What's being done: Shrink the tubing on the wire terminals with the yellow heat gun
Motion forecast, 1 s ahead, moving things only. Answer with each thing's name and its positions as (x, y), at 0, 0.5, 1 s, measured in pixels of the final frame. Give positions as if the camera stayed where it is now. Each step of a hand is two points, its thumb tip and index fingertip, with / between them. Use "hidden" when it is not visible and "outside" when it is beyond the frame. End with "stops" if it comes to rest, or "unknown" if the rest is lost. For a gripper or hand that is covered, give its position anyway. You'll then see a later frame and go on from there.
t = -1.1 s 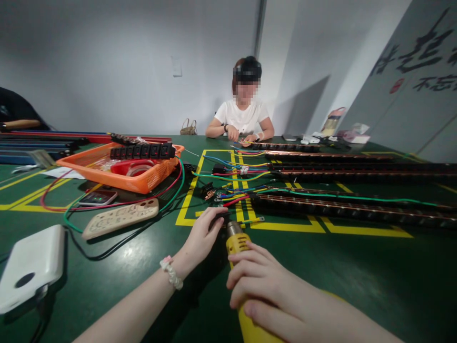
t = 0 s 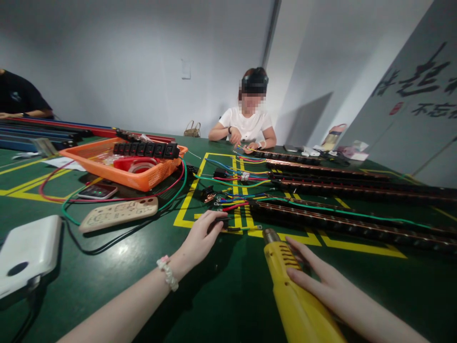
yellow heat gun: (300, 305) (264, 306) (253, 306)
right hand: (285, 262)/(282, 236) (246, 267)/(250, 235) (246, 267)/(249, 237)

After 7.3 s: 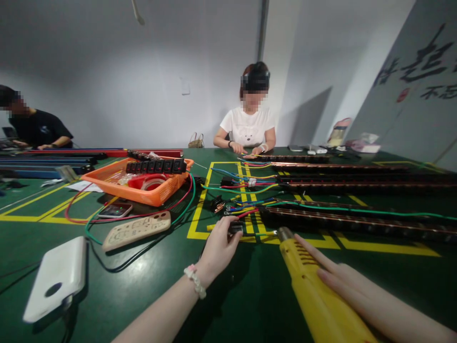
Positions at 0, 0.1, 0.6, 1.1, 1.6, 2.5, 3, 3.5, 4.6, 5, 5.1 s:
yellow heat gun: (320, 303) (322, 305) (293, 313) (268, 314) (271, 313) (332, 314) (282, 323) (287, 324) (284, 317) (280, 314) (282, 314)
right hand: (318, 263)/(302, 239) (318, 263)/(303, 239) (294, 280)/(279, 248) (265, 282)/(254, 247) (268, 271)/(259, 242) (328, 267)/(314, 241) (278, 283)/(265, 249) (284, 283)/(269, 249) (286, 289)/(270, 249) (277, 280)/(264, 246) (280, 277)/(267, 245)

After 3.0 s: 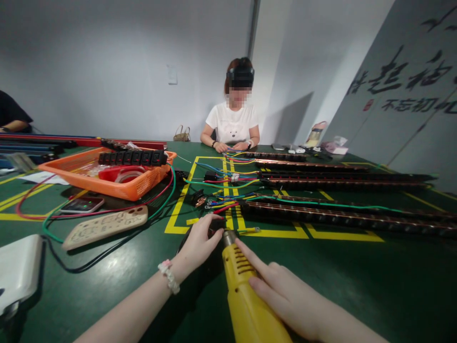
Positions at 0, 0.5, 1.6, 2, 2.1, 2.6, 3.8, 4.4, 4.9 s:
yellow heat gun: (250, 307) (254, 308) (252, 302) (249, 299) (251, 299) (291, 293) (260, 315) (277, 305) (290, 303)
right hand: (249, 270)/(240, 240) (254, 270)/(244, 240) (256, 275)/(245, 240) (248, 268)/(240, 237) (251, 265)/(243, 236) (288, 250)/(279, 229) (255, 280)/(246, 246) (273, 264)/(262, 236) (282, 253)/(272, 229)

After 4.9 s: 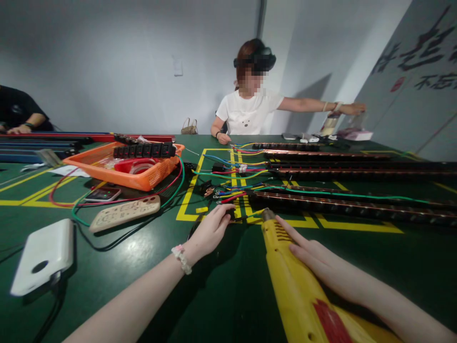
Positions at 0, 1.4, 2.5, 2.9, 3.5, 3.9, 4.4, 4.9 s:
yellow heat gun: (298, 286) (244, 291) (291, 288) (294, 284) (270, 287) (269, 287) (258, 295) (260, 297)
left hand: (230, 215)/(237, 207) (221, 211)/(230, 206) (224, 210)/(231, 204) (227, 211)/(232, 207) stops
right hand: (290, 240)/(281, 217) (235, 250)/(232, 223) (283, 237)/(276, 215) (283, 233)/(277, 213) (258, 240)/(255, 217) (258, 239)/(254, 218) (247, 261)/(242, 228) (251, 260)/(247, 228)

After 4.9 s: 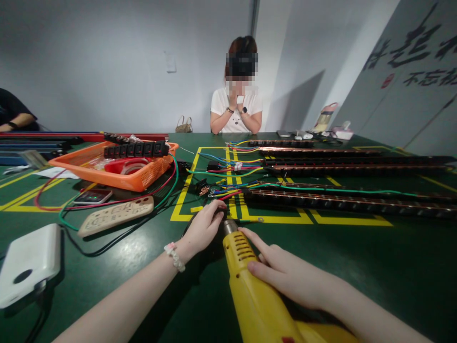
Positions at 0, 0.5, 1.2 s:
yellow heat gun: (255, 297) (285, 300) (273, 298)
right hand: (245, 260)/(242, 227) (272, 260)/(268, 224) (247, 252)/(248, 219)

